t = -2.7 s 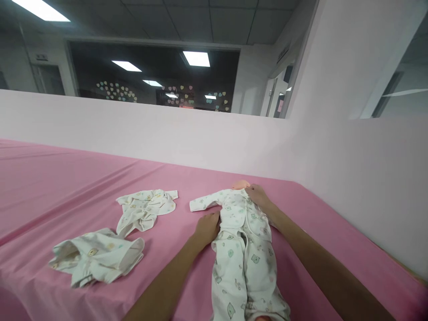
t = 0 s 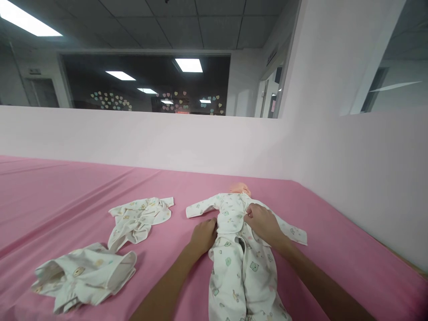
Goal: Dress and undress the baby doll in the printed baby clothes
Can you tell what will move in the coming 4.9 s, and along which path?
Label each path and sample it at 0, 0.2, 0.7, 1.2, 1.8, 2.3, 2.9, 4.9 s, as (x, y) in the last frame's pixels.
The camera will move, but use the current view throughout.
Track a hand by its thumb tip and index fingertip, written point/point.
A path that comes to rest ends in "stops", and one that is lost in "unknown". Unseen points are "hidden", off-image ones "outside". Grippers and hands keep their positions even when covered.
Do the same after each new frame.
green-print baby shirt: (234, 214) (234, 214) (238, 215) (245, 218) (269, 222) (269, 217) (272, 220) (280, 230)
left hand: (215, 228)/(216, 229) (216, 227)/(216, 230) (228, 210)/(229, 212) (245, 209)/(242, 216) (190, 196)/(189, 201) (214, 199)/(209, 198) (210, 204)/(211, 204) (214, 214)/(215, 216)
right hand: (251, 216)/(251, 217) (251, 214)/(251, 217) (248, 209)/(250, 213) (251, 211)/(253, 217) (301, 216)/(307, 222) (235, 201)/(232, 199) (212, 205)/(214, 198) (308, 228)/(308, 236)

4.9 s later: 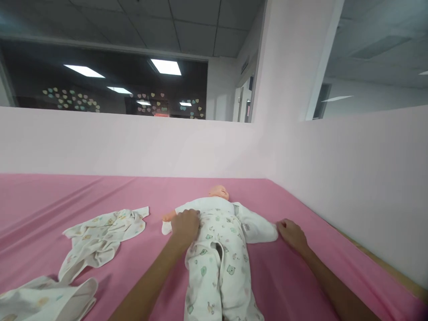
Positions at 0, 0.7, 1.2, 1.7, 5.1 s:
baby doll: (217, 221) (225, 226) (221, 224) (220, 224) (217, 216)
green-print baby shirt: (254, 226) (273, 234) (264, 232) (266, 230) (274, 232)
left hand: (191, 218)/(193, 220) (235, 214)/(236, 211) (253, 218)/(248, 212) (252, 215)/(247, 210) unknown
right hand: (277, 220)/(277, 227) (319, 220)/(316, 220) (259, 217)/(264, 217) (280, 220)/(278, 219) (235, 207)/(230, 204)

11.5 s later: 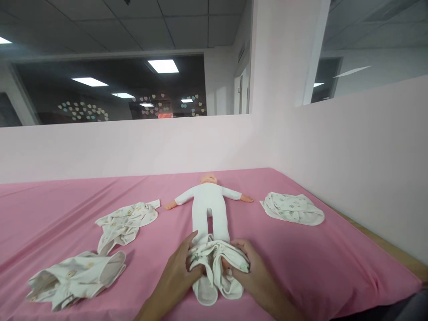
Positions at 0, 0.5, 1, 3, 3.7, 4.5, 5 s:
green-print baby pants: (216, 265) (220, 284) (208, 310) (218, 236) (230, 200) (215, 249) (229, 241)
left hand: (201, 267)/(198, 233) (191, 290)/(201, 251) (158, 274)/(161, 261) unknown
right hand: (226, 261)/(228, 245) (244, 268)/(235, 251) unknown

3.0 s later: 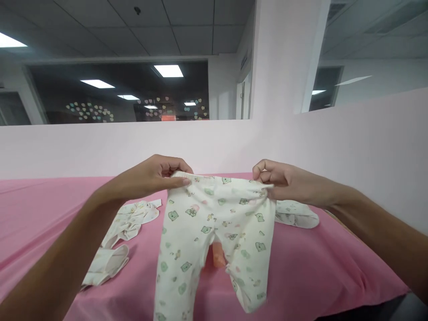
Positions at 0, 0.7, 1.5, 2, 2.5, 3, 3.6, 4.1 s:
green-print baby pants: (215, 227) (227, 197) (212, 235) (224, 228) (221, 217) (209, 224) (263, 240) (248, 273)
right hand: (265, 198)/(255, 184) (244, 146)/(259, 158) (219, 175)/(221, 174) (223, 165)/(221, 157) (236, 142)/(225, 144) (223, 177)/(214, 167) (246, 159)/(249, 160) (261, 199)/(238, 202)

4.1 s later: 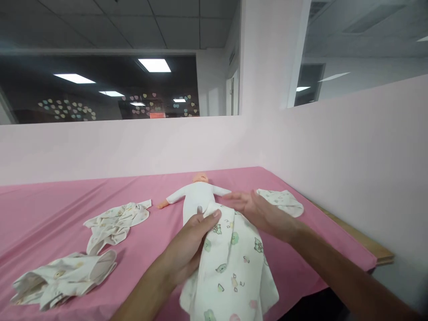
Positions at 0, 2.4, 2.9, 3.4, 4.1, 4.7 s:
green-print baby pants: (231, 266) (280, 204) (257, 199) stops
yellow-print baby shirt: (116, 224) (120, 218) (140, 192) (146, 230) (157, 240) (163, 229)
left hand: (221, 212)/(227, 232) (122, 212)/(124, 213) (122, 145)/(124, 150) (106, 163)/(107, 160) (157, 179)/(163, 176) (133, 200)/(139, 196)
right hand: (246, 193)/(225, 197) (255, 194)/(257, 193) (166, 205)/(168, 194) (182, 175)/(182, 182) (166, 202)/(172, 198) (187, 182)/(188, 186)

